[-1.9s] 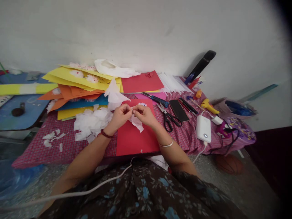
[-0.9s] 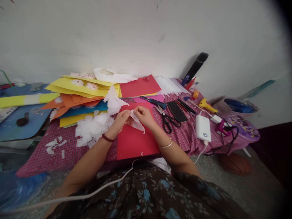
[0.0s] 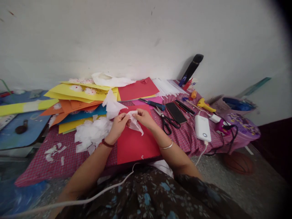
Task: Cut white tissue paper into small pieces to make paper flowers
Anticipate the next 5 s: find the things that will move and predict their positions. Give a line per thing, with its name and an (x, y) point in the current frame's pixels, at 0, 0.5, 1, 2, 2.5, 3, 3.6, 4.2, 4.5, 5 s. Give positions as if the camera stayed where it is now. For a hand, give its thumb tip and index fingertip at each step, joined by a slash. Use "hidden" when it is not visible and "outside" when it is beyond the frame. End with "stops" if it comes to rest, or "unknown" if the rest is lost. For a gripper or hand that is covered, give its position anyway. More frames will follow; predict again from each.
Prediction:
left hand: (132, 115)/(129, 120) (132, 118)/(131, 120) (130, 117)/(129, 118) (131, 117)/(132, 118) (127, 115)/(124, 115) (126, 114)/(124, 115) (125, 114)/(124, 116) (133, 118)/(131, 121) (133, 118)/(131, 120) (128, 113)/(129, 116)
right hand: (132, 115)/(135, 116) (132, 115)/(135, 117) (133, 116)/(135, 117) (130, 116)/(132, 121) (161, 103)/(160, 101) (170, 114)/(177, 107) (167, 111)/(173, 103) (131, 118)/(137, 120) (132, 119)/(137, 121) (133, 117)/(136, 120)

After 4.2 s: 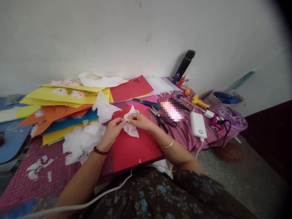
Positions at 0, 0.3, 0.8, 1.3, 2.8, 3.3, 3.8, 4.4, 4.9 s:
left hand: (128, 121)/(126, 124) (128, 120)/(126, 123) (122, 117)/(124, 119) (124, 122)/(120, 125) (125, 123)/(123, 126) (128, 121)/(126, 127) (126, 120)/(122, 126) (124, 119)/(122, 126) (122, 119)/(120, 124)
right hand: (125, 121)/(132, 123) (127, 122)/(132, 124) (128, 120)/(131, 123) (129, 122)/(132, 124) (128, 121)/(132, 122) (129, 120)/(132, 122) (131, 120)/(130, 118) (133, 119)/(130, 120) (135, 120)/(130, 116)

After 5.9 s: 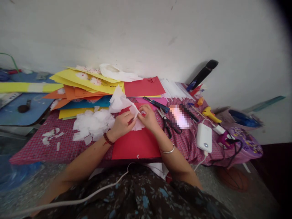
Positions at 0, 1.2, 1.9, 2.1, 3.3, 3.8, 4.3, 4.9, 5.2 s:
white tissue paper sheet: (136, 118) (134, 120) (139, 120) (138, 117) (136, 105) (130, 141) (128, 149) (127, 149) (125, 151)
left hand: (135, 118)/(132, 123) (129, 111)/(125, 117) (131, 113)/(126, 120) (129, 109)/(126, 115) (120, 98)/(116, 97) (116, 134)/(110, 131) (116, 137)/(111, 134) (115, 138)/(110, 134) (102, 137)/(98, 134)
right hand: (138, 113)/(139, 112) (138, 114)/(139, 113) (144, 107)/(146, 109) (148, 104)/(149, 106) (155, 97)/(156, 100) (148, 125)/(149, 126) (174, 120)/(182, 113) (173, 117)/(181, 109) (144, 152)/(141, 138)

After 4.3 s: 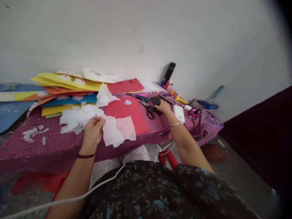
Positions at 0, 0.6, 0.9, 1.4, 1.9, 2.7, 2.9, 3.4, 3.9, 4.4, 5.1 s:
white tissue paper sheet: (119, 130) (118, 130) (116, 130) (115, 136) (119, 179) (118, 168) (118, 163) (118, 157) (116, 167) (134, 170) (129, 176)
left hand: (106, 120)/(101, 120) (105, 121)/(100, 118) (93, 118)/(89, 118) (110, 146)/(112, 135) (122, 164)/(122, 152) (103, 157)/(100, 159) (96, 153)/(92, 157) (93, 151)/(86, 152) (107, 153)/(100, 137) (130, 166)/(124, 166) (125, 177)/(120, 175)
right hand: (155, 106)/(160, 101) (154, 104)/(158, 98) (133, 127)/(129, 118) (124, 136)/(121, 139) (132, 163)/(129, 164) (139, 151)/(142, 154) (141, 150)/(146, 153) (142, 148)/(147, 152) (132, 165)/(134, 162) (135, 164)/(143, 162) (134, 170)/(137, 165)

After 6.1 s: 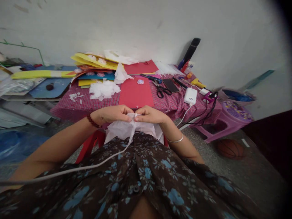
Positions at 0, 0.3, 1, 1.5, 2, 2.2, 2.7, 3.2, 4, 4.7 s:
white tissue paper sheet: (132, 127) (132, 128) (133, 128) (133, 125) (133, 117) (126, 114) (116, 109) (109, 105) (88, 89) (130, 87)
white tissue paper piece: hidden hidden hidden hidden hidden hidden (147, 108) (154, 108) (153, 109) (146, 85)
left hand: (132, 125)/(132, 123) (131, 125)/(133, 123) (135, 120)/(133, 123) (131, 119)/(127, 118) (124, 109)/(122, 107) (121, 106)/(118, 104) (110, 98)/(108, 93) (104, 96)/(101, 92) (81, 83)/(78, 81) (127, 81)/(126, 81)
right hand: (134, 121)/(139, 123) (135, 122)/(137, 124) (137, 121)/(142, 124) (137, 121)/(137, 117) (144, 108)/(147, 109) (146, 107)/(151, 108) (152, 103)/(157, 102) (154, 101)/(159, 101) (154, 94)/(156, 98) (147, 85)/(145, 70)

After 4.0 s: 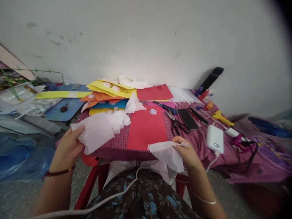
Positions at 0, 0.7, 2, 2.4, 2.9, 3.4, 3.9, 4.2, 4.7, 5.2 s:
white tissue paper sheet: (96, 131) (142, 124) (149, 140) (149, 140) (148, 142) (149, 140) stops
white tissue paper piece: (168, 154) (160, 119) stops
left hand: (90, 126)/(87, 123) (139, 117)/(138, 115) (137, 146)/(140, 138) (134, 152)/(140, 143) (136, 152)/(141, 151) (140, 150)/(144, 150) (139, 143)/(141, 144) (138, 138)/(137, 133) (137, 140)/(137, 132) (135, 141)/(137, 131)
right hand: (171, 145)/(173, 146) (162, 124)/(161, 109) (161, 145)/(157, 144) (162, 146)/(158, 142) (169, 148)/(164, 139) (165, 148)/(162, 142) (163, 153)/(158, 141) (160, 140)/(159, 136) (161, 142)/(160, 131) (160, 141)/(160, 130)

